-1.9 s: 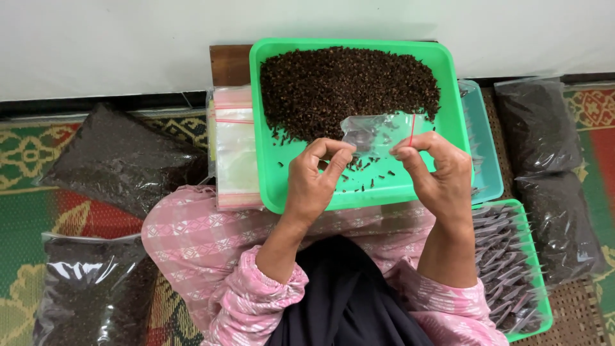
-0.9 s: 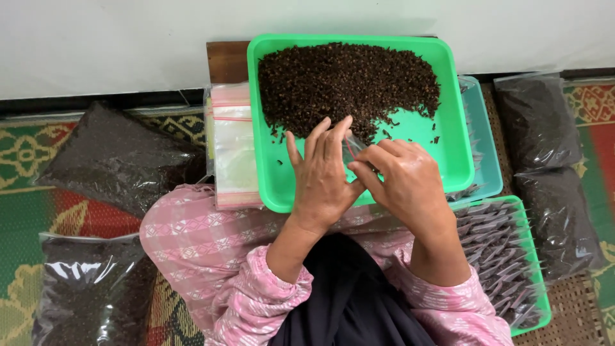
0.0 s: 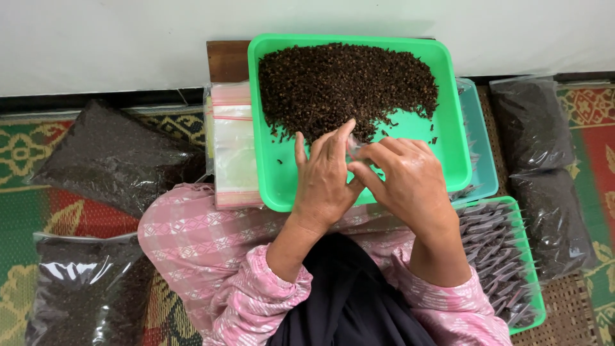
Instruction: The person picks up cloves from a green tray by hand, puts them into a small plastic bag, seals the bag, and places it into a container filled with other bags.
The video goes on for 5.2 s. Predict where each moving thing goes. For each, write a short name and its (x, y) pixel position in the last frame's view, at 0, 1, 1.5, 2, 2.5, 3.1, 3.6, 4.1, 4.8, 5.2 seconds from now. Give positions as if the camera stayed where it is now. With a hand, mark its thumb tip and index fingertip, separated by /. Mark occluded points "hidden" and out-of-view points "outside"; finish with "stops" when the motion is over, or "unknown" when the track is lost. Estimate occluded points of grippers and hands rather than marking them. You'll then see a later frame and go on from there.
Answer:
small clear zip bag with red seal: (353, 146) (335, 146) (313, 145) (275, 151) (245, 168) (314, 144) (361, 99) (364, 106) (358, 106) (359, 102)
left hand: (360, 173)/(350, 120) (347, 156)/(330, 126) (333, 149)/(314, 122) (298, 149)/(273, 126) (269, 156)/(237, 136) (332, 148)/(310, 119) (380, 111)/(359, 87) (379, 119)/(360, 94) (367, 117)/(354, 94) (371, 117)/(352, 90)
right hand: (351, 163)/(362, 159) (426, 127)/(425, 111) (392, 149)/(368, 144) (359, 148)/(331, 143) (316, 146)/(302, 142) (378, 118)/(365, 105) (391, 127)/(405, 73) (373, 123)/(376, 100) (380, 119)/(370, 105) (413, 117)/(403, 76)

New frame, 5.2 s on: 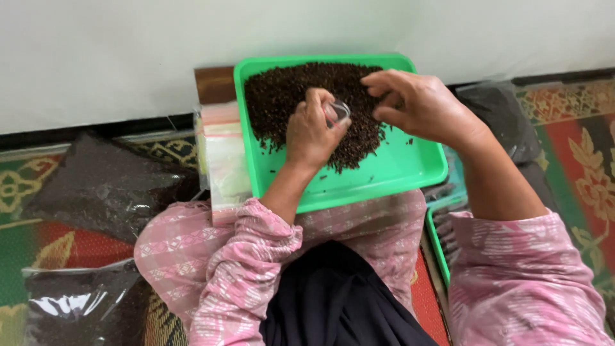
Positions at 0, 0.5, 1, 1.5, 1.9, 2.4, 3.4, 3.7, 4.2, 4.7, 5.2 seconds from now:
right hand: (382, 119)/(370, 85) (372, 160)/(377, 110) (357, 128)/(354, 112) (357, 119)/(343, 103) (368, 110)/(354, 88) (353, 153)/(343, 153) (340, 121)/(340, 93) (360, 108)/(356, 92) (354, 118)/(336, 96) (388, 148)/(377, 108) (348, 128)/(354, 90)

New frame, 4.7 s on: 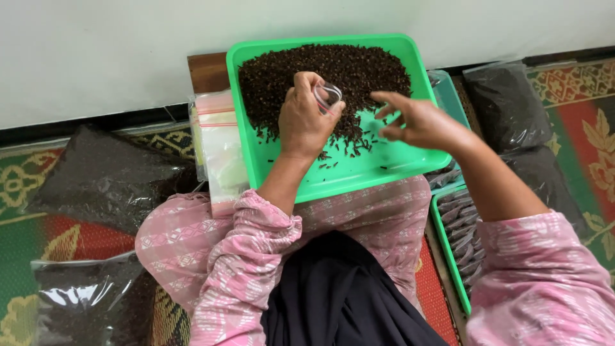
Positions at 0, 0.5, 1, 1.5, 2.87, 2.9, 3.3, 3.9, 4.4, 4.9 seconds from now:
right hand: (386, 136)/(373, 95) (344, 117)/(349, 77) (348, 116)/(346, 102) (350, 98)/(346, 86) (359, 116)/(360, 103) (360, 114)/(361, 103) (347, 99)/(340, 82) (372, 139)/(365, 95) (357, 116)/(354, 104) (341, 98)/(328, 80)

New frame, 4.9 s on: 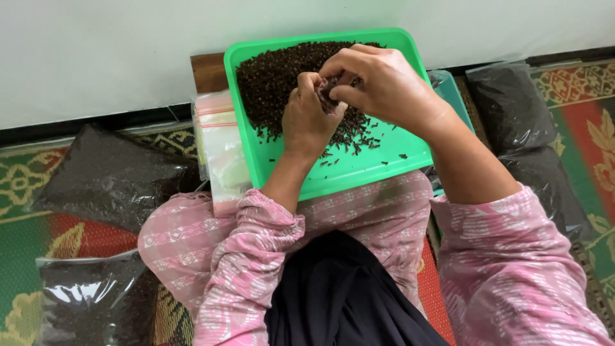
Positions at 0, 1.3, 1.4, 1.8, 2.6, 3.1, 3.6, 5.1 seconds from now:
small clear zip bag with red seal: (328, 94) (351, 79) (353, 74) (352, 75) (353, 72) (360, 84) (357, 82) (323, 104)
left hand: (339, 106)/(315, 83) (354, 115)/(349, 91) (347, 103)/(341, 82) (351, 104)/(328, 49) (345, 103)/(342, 64) (355, 111)/(359, 88) (359, 110)/(359, 85) (332, 105)/(323, 100)
right hand: (339, 94)/(327, 76) (380, 85)/(379, 77) (386, 74)/(389, 66) (379, 102)/(376, 87) (376, 78)/(378, 70) (383, 85)/(380, 77) (395, 90)/(390, 65) (364, 124)/(352, 100)

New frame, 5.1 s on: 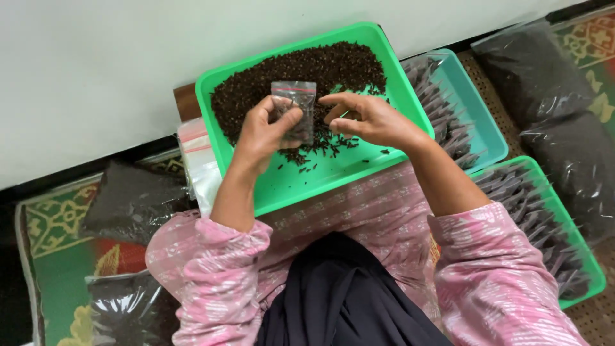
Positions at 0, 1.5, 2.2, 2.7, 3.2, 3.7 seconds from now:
small clear zip bag with red seal: (293, 111) (299, 107) (304, 123) (441, 59) (455, 84) (434, 77)
left hand: (300, 110)/(294, 106) (302, 114)/(302, 101) (307, 117)/(307, 115) (320, 173)/(319, 152) (318, 173)/(317, 157) (315, 186)/(313, 174)
right hand: (338, 124)/(323, 101) (323, 101)/(317, 91) (313, 114)/(314, 108) (464, 48)/(469, 46) (470, 84)/(472, 82) (443, 76)/(446, 79)

